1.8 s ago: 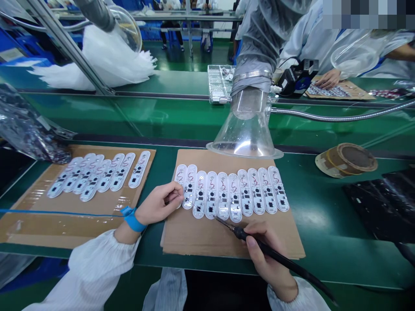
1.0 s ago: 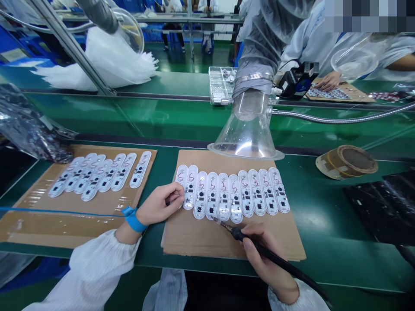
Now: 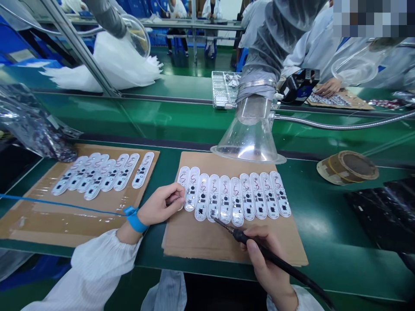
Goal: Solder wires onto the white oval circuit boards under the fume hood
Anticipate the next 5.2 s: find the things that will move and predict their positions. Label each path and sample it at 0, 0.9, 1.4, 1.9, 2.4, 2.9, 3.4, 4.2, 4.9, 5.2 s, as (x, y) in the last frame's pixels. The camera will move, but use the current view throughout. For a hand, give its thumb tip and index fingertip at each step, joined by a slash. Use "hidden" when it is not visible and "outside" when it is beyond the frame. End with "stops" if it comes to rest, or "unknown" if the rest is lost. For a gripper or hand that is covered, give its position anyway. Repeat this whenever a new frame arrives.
black soldering iron: (255, 244) (244, 245) (243, 245) (243, 245) (242, 244) (241, 244) (244, 241) (231, 232) (229, 232) (227, 232)
thin solder wire: (187, 200) (184, 199) (185, 199) (184, 199) (184, 199) (184, 199) (184, 198) (172, 193) stops
left hand: (184, 197)/(181, 201) (181, 196)/(179, 200) (181, 197)/(179, 201) (180, 196)/(179, 201) (180, 197)/(179, 201) (180, 197)/(178, 201) (180, 197)/(177, 201) (169, 191)/(165, 193) stops
right hand: (247, 237)/(245, 235) (235, 236)/(234, 236) (233, 236)/(233, 236) (233, 236)/(233, 236) (233, 236)/(232, 236) (230, 236)/(230, 234) (234, 235)/(233, 232) (225, 224)/(225, 223) (223, 223)/(222, 223) (221, 223)/(220, 223)

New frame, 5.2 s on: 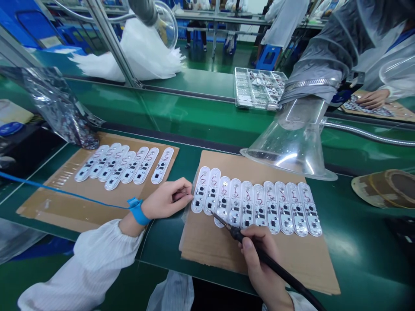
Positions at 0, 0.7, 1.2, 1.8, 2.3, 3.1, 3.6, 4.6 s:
black soldering iron: (252, 247) (249, 246) (249, 245) (240, 244) (239, 243) (236, 242) (234, 242) (291, 248)
thin solder wire: (195, 197) (195, 199) (195, 199) (189, 199) (190, 200) (188, 200) (189, 201) (187, 187)
left hand: (190, 195)/(186, 197) (190, 196)/(186, 198) (190, 196)/(185, 199) (185, 194)/(179, 197) (186, 195)/(181, 198) (186, 196)/(181, 198) (186, 196)/(181, 199) (181, 186)/(180, 184)
right hand: (245, 236)/(243, 235) (242, 237)/(240, 235) (241, 238)/(240, 234) (232, 235)/(231, 233) (232, 233)/(230, 233) (226, 233)/(226, 231) (225, 234)/(224, 231) (283, 245)/(280, 236)

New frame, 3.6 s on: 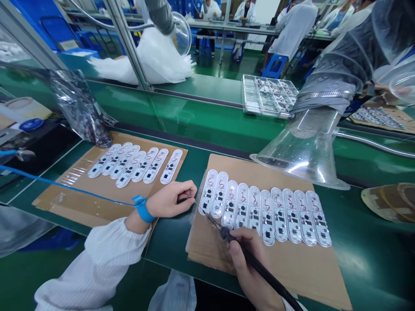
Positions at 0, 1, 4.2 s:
black soldering iron: (241, 248) (300, 258) (290, 220)
thin solder wire: (196, 203) (195, 190) hidden
batch of seven white oval circuit boards: (135, 164) (135, 164) (198, 173)
left hand: (194, 199)/(189, 201) (189, 188)/(188, 187) (169, 167)/(171, 157)
right hand: (232, 239)/(230, 236) (292, 253)/(288, 244) (284, 234)/(273, 216)

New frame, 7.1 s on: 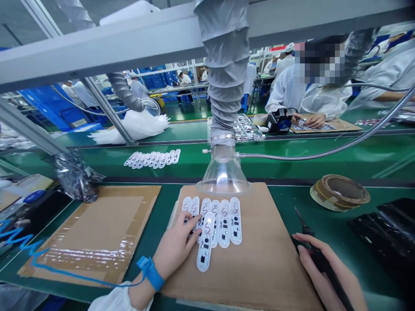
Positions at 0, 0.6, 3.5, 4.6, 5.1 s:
black soldering iron: (315, 252) (311, 253) (254, 231) stops
left hand: (199, 228)/(201, 217) (212, 252)/(203, 243) unknown
right hand: (303, 244)/(299, 238) (303, 241)/(292, 241) (243, 230)/(239, 220) stops

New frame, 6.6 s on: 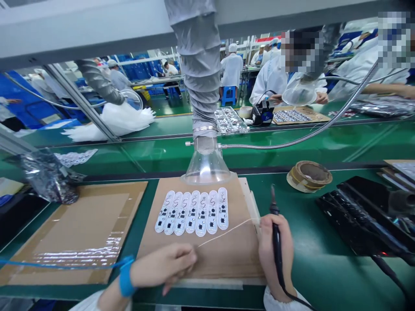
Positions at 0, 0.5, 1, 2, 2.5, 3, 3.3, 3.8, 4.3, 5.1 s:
black soldering iron: (276, 229) (259, 239) (249, 264) (253, 218) (238, 214) (233, 215) (234, 215) (252, 215) (254, 215) (252, 219)
thin solder wire: (222, 234) (187, 264) (136, 309) (193, 206) (190, 208) (192, 207) (192, 208) (194, 200) stops
right hand: (264, 218)/(260, 224) (248, 234)/(243, 237) (235, 261)/(231, 265) (239, 215)/(236, 213) (227, 213)/(224, 205) (220, 217)/(221, 205) (222, 220)/(221, 208) (241, 209)/(236, 208) (246, 209)/(248, 209) (242, 210)/(242, 212)

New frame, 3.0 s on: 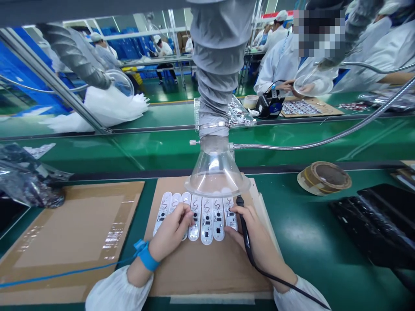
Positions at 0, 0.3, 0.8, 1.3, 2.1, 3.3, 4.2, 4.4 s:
black soldering iron: (243, 223) (244, 223) (267, 225) (269, 226) (266, 229) (264, 229) (262, 231) (257, 232)
left hand: (192, 211)/(191, 220) (192, 213)/(192, 221) (189, 207)/(185, 213) (182, 209)/(180, 213) (183, 208)/(182, 214) (185, 207)/(183, 214) (180, 205)/(179, 212) (180, 205)/(178, 212)
right hand: (228, 224)/(229, 211) (231, 227)/(230, 215) (253, 217)/(248, 215) (260, 219)/(261, 218) (255, 219)/(254, 220) (253, 220)/(251, 222) (253, 222)/(251, 224) (248, 222)/(246, 224)

